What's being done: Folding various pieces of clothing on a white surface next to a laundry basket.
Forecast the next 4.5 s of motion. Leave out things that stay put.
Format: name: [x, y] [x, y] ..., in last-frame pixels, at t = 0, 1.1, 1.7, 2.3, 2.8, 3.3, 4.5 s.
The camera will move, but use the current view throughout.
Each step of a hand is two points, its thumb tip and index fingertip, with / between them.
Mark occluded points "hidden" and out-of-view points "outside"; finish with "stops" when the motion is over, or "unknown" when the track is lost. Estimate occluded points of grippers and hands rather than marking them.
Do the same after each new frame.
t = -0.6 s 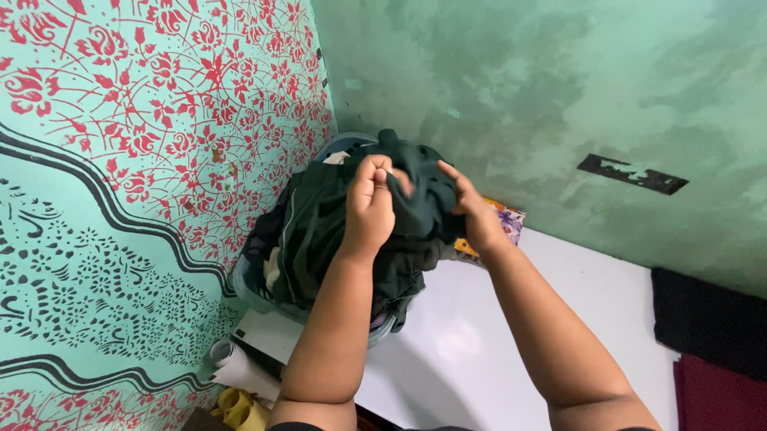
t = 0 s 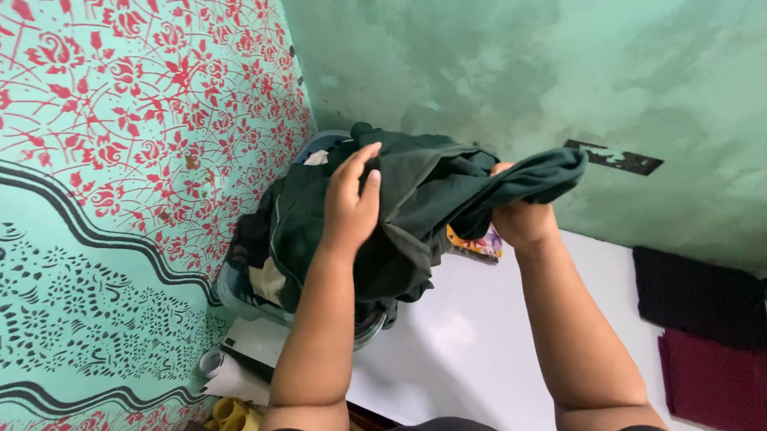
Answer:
dark green garment: [461, 194] [458, 241] [616, 287] [532, 321] [534, 323] [561, 334] [641, 392]
dark green shirt with white seams: [312, 215] [312, 215] [399, 220] [414, 232] [374, 213] [333, 211] [357, 225]
left hand: [385, 176]/[385, 154] [541, 249]/[554, 230] [409, 204]/[407, 199] [475, 273]/[471, 211] [398, 216]/[398, 211] [355, 203]/[350, 195] [635, 337]/[638, 339]
right hand: [492, 187]/[489, 184] [523, 264]/[528, 228] outside [616, 317]/[625, 295] [527, 345]/[521, 333] [551, 361]/[562, 334] [704, 377]/[696, 376]

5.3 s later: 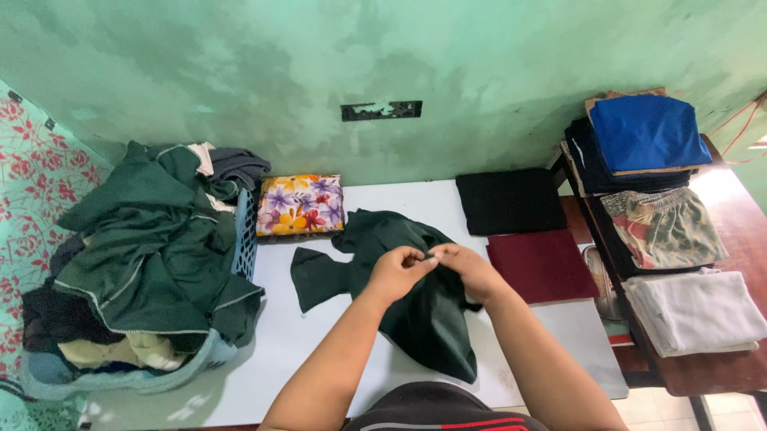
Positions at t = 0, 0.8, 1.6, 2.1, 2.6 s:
dark green garment: [407, 287] [388, 282] [400, 284] [420, 259] [434, 257]
left hand: [430, 261]/[418, 262] [306, 232]/[302, 233] [397, 288]/[397, 286] [393, 287]/[387, 278] [410, 252]/[401, 230]
right hand: [440, 254]/[434, 254] [515, 242]/[510, 236] [429, 306]/[428, 292] [510, 207]/[506, 203] [509, 197]/[506, 191]

